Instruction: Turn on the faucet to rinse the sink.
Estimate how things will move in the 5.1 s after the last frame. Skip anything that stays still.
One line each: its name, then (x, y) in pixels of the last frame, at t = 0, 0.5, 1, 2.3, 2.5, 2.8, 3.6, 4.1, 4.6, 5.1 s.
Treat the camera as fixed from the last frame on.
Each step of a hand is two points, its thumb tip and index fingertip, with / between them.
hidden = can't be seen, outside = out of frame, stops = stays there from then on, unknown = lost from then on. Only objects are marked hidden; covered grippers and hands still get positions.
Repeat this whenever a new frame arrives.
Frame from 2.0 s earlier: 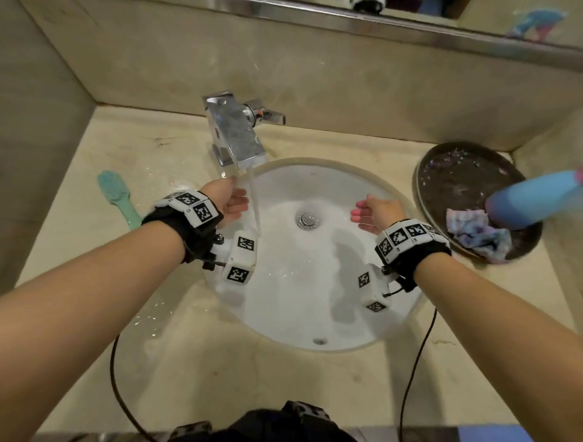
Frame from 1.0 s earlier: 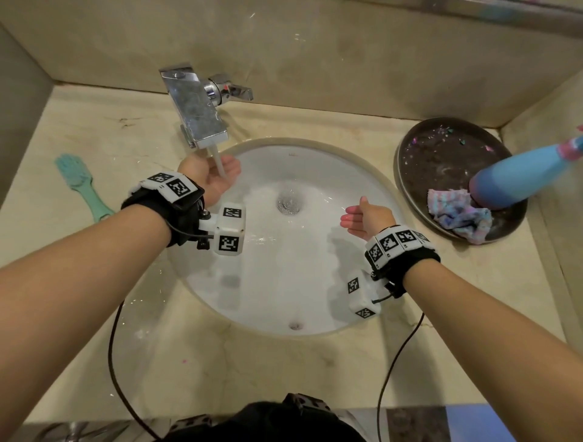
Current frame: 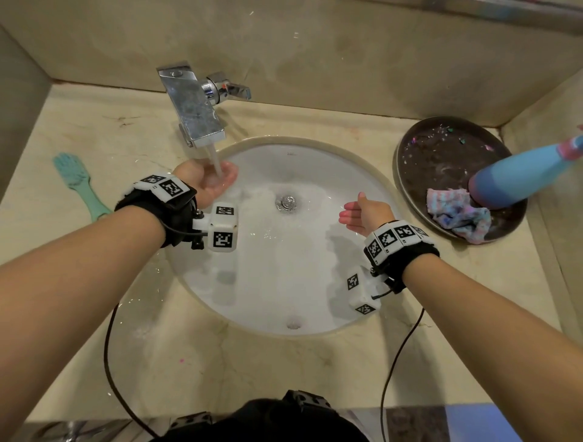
left hand: (218, 164)/(230, 162) (297, 259)/(302, 281) (218, 184)/(228, 196) (225, 189)/(230, 196) (220, 177)/(227, 177) (263, 210)/(270, 215) (217, 173)/(225, 174) (298, 287)/(299, 304) (230, 188)/(236, 200) (270, 226)/(275, 235)
right hand: (360, 193)/(342, 208) (370, 210)/(352, 225) (368, 224)/(349, 238) (363, 226)/(342, 240) (362, 221)/(341, 235) (368, 226)/(348, 239) (364, 221)/(343, 234) (371, 227)/(350, 240) (368, 223)/(348, 235) (366, 214)/(345, 227)

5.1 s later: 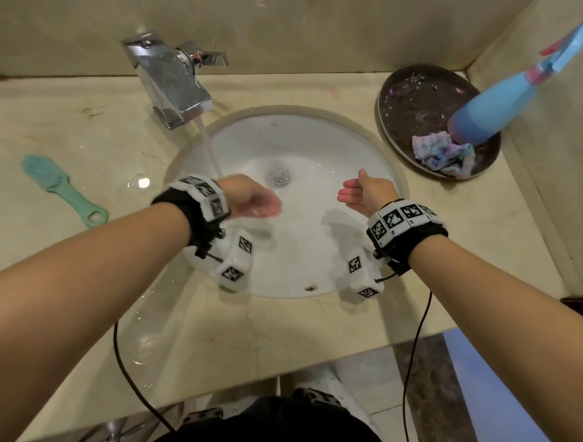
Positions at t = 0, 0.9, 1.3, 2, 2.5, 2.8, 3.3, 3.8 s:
left hand: (270, 197)/(277, 204) (222, 178)/(222, 168) (227, 165)/(224, 155) (221, 146)/(241, 144) (191, 138)/(206, 154) (182, 137)/(204, 152) stops
right hand: (361, 169)/(343, 185) (351, 165)/(333, 182) (359, 167)/(342, 183) (353, 159)/(337, 175) (348, 152)/(332, 169) (347, 145)/(332, 164) (353, 139)/(338, 159) (357, 138)/(338, 158)

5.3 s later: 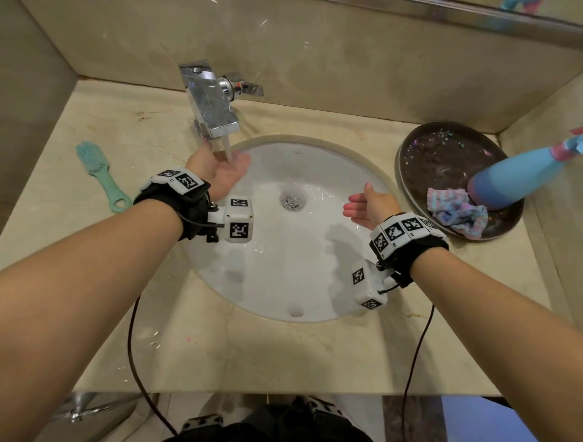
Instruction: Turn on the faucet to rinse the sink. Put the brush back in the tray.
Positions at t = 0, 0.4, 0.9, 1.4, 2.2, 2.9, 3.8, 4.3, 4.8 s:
left hand: (217, 139)/(241, 154) (218, 133)/(245, 147) (207, 128)/(232, 152) (203, 136)/(227, 156) (154, 133)/(187, 153) (89, 145)/(127, 163) (149, 130)/(178, 150) (28, 175)/(60, 187) outside/(3, 229)
right hand: (367, 183)/(347, 199) (366, 186)/(347, 202) (363, 182)/(344, 200) (363, 181)/(344, 199) (309, 134)/(299, 142) (268, 112)/(255, 94) (337, 163)/(332, 165) (165, 197)/(177, 204) (106, 210)/(125, 206)

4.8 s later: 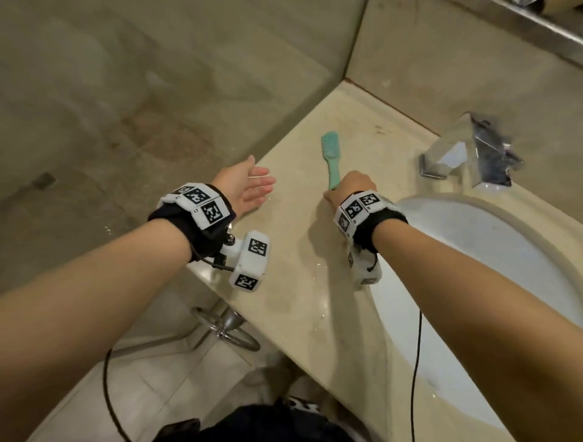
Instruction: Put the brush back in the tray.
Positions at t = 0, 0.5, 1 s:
teal scrub brush: (332, 164) (379, 170) outside
left hand: (254, 158)/(270, 173) (310, 156)/(323, 173) (523, 224)/(536, 242)
right hand: (323, 192)/(339, 197) (384, 199)/(396, 203) outside

